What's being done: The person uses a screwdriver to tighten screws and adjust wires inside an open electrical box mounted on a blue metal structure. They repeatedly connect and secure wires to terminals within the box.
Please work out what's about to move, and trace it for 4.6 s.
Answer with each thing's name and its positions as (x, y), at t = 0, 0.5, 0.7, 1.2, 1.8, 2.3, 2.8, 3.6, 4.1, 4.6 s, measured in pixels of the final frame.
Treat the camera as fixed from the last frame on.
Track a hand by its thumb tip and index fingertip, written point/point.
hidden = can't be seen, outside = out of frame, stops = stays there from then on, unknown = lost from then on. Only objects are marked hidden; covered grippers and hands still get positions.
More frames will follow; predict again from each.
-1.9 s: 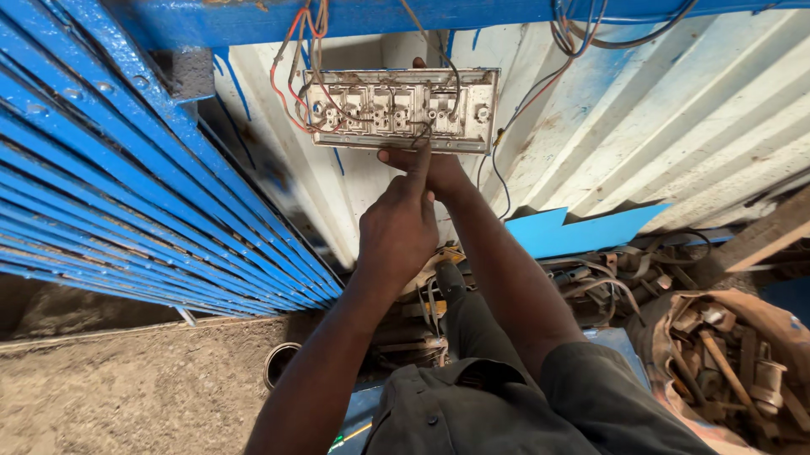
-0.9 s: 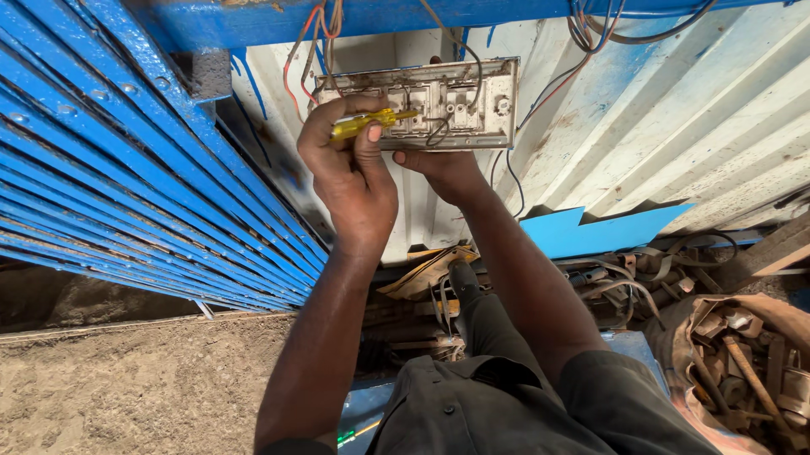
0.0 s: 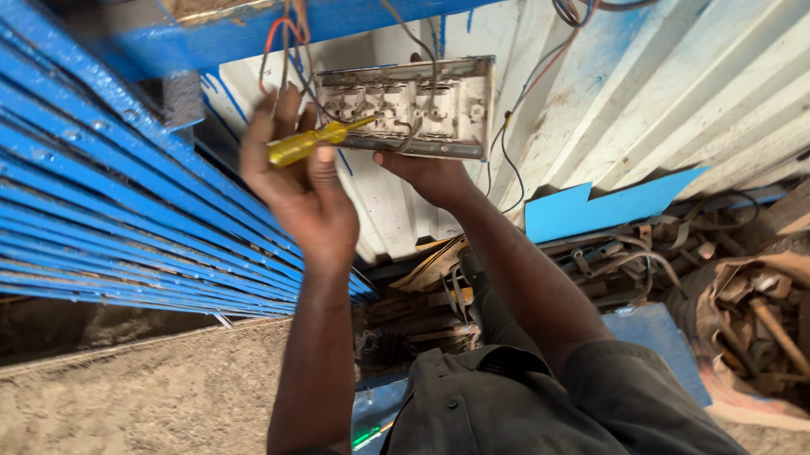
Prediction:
yellow screwdriver: (316, 139) (322, 141) (333, 136) (332, 149) (340, 161) (364, 162) (410, 169) outside (266, 73) (244, 191)
left hand: (326, 142)/(271, 125) (329, 132)/(271, 113) (347, 142)/(301, 119) (345, 155)/(310, 139) (348, 166)/(323, 151) (371, 174)/(347, 156) (412, 190)/(402, 173) (382, 55)/(388, 50) (280, 98)/(236, 77) (252, 197)/(210, 195)
right hand: (380, 156)/(384, 138) (385, 157)/(383, 136) (383, 159)/(385, 131) (402, 157)/(398, 115) (403, 158)/(399, 118) (395, 158)/(395, 136) (396, 156)/(395, 150) (395, 154)/(399, 118) (389, 155)/(390, 123) (380, 152)/(380, 125)

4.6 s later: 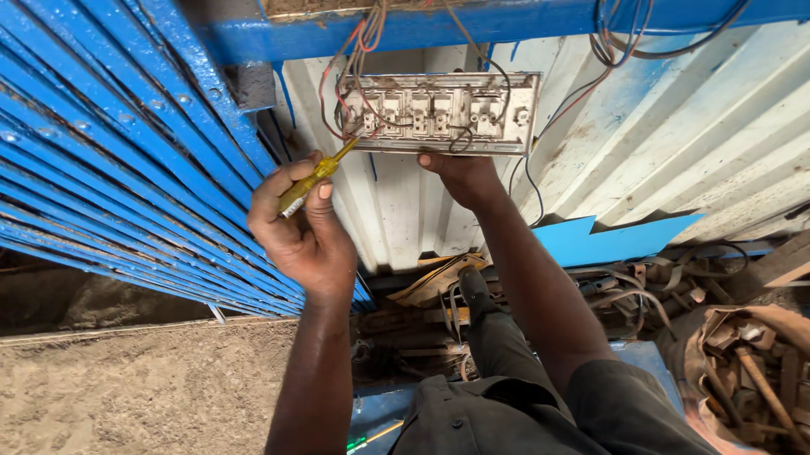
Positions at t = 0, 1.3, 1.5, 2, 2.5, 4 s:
white switchboard panel: (438, 114) (436, 117) (426, 114) (422, 107) (427, 112) (440, 122)
yellow screwdriver: (316, 176) (369, 163) (402, 158) (423, 170) (390, 147) (381, 139)
left hand: (321, 183)/(287, 176) (375, 171)/(353, 158) (396, 189)/(386, 182) (421, 208)/(420, 196) (391, 169)/(381, 155) (396, 136)/(343, 113)

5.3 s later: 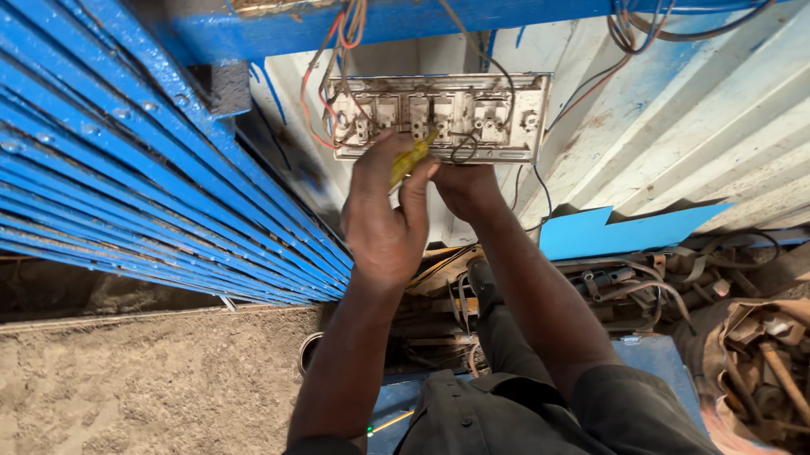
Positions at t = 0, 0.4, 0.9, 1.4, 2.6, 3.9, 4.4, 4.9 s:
yellow screwdriver: (410, 158) (405, 151) (396, 142) (351, 152) (355, 157) (384, 148) (410, 159) (406, 159)
left hand: (429, 161)/(398, 139) (415, 154)/(389, 114) (402, 156)/(367, 107) (362, 147)/(308, 127) (352, 158)/(312, 143) (408, 143)/(347, 118) (428, 159)/(387, 137) (419, 158)/(402, 140)
right hand: (429, 168)/(425, 138) (431, 167)/(430, 135) (424, 161)/(430, 132) (415, 166)/(419, 155) (416, 166)/(416, 157) (415, 166)/(420, 142) (419, 164)/(418, 150) (420, 164)/(420, 149)

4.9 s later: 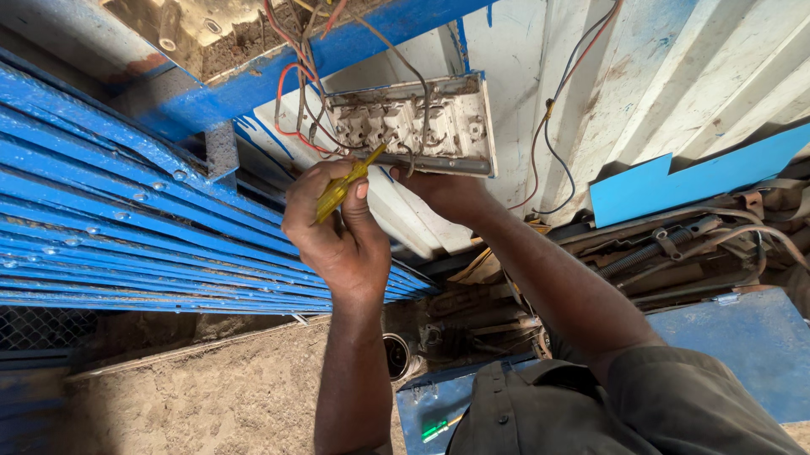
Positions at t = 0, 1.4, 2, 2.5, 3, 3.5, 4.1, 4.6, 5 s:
white switchboard panel: (408, 126) (399, 130) (414, 116) (380, 151) (340, 148) (309, 124) (316, 105) (323, 104) (323, 103)
yellow screwdriver: (344, 185) hidden (323, 279) (401, 223) (374, 212) (357, 193) (382, 176) (392, 173) (388, 172)
short red wire: (334, 16) (334, 16) (334, 16) (334, 16) (334, 16) (343, 37) (343, 71) stops
left hand: (360, 179)/(332, 170) (418, 204)/(428, 166) (359, 242)/(345, 233) (378, 190)/(382, 188) (346, 190)/(336, 172) (319, 165)/(312, 156) (326, 149)/(322, 144) (328, 147)/(329, 131) (329, 147)/(324, 141)
right hand: (396, 174)/(396, 159) (402, 189)/(399, 176) (396, 179)/(400, 152) (392, 193)/(393, 162) (508, 105)/(506, 100) (353, 35)/(326, 23) (357, 69)/(352, 56) (384, 59)/(377, 53) (359, 56)/(367, 50)

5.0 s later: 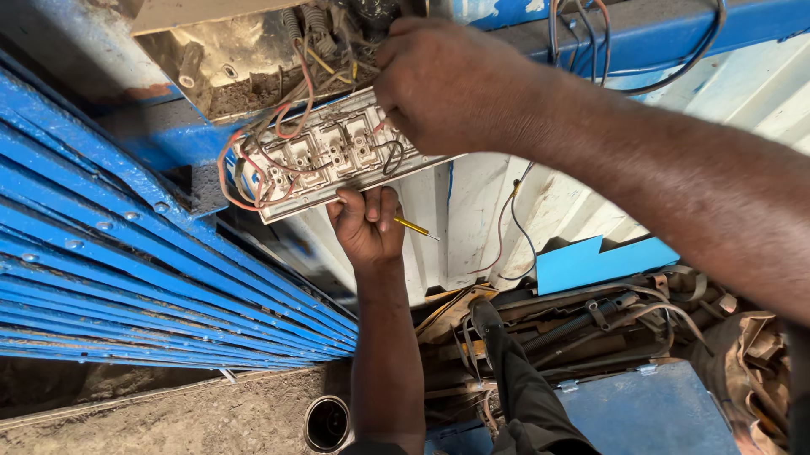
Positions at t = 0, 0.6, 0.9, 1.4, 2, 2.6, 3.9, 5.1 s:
white switchboard panel: (344, 149) (351, 147) (347, 145) (342, 143) (349, 148) (357, 146) (346, 141) (370, 136)
yellow screwdriver: (404, 222) (406, 222) (408, 222) (405, 215) (401, 221) (415, 220) (409, 212) (384, 242)
short red wire: (380, 125) (377, 126) (372, 124) (374, 119) (388, 115) (388, 123) (389, 120) (413, 104)
left hand: (344, 193)/(340, 187) (340, 187)/(340, 178) (334, 184)/(342, 176) (334, 181)/(348, 179) (349, 188)/(355, 186) (347, 183)/(363, 181) (349, 176)/(368, 163) (367, 170)/(363, 161)
right hand: (405, 113)/(414, 109) (396, 113)/(407, 103) (389, 111)/(405, 105) (390, 128)/(417, 99) (397, 118)/(414, 111) (403, 117)/(418, 104) (398, 114)/(389, 111) (393, 188)/(379, 165)

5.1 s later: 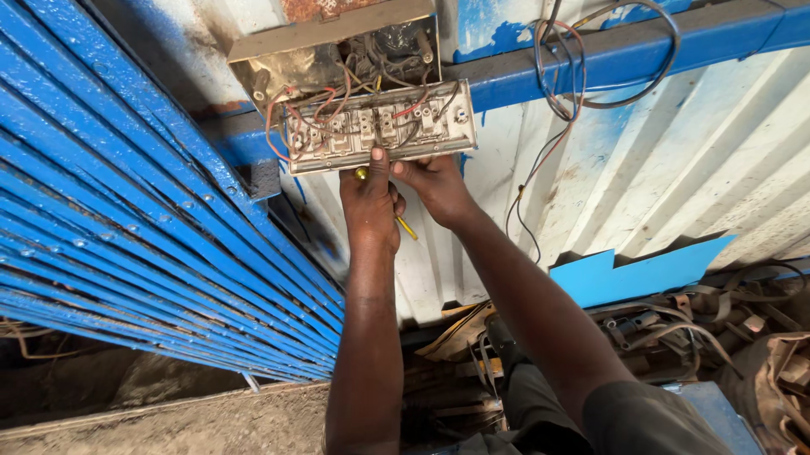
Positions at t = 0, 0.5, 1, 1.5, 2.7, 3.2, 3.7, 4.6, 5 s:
yellow screwdriver: (390, 210) (315, 168) (332, 80) (353, 85) (380, 51) (382, 56) (383, 46) (355, 35) (376, 87)
left hand: (377, 150)/(376, 148) (335, 161)/(293, 155) (347, 76)/(310, 63) (375, 87)/(331, 22) (379, 45)/(359, 3) (376, 27)/(362, 3) (380, 32)/outside (384, 23)/outside (375, 51)/(339, 6)

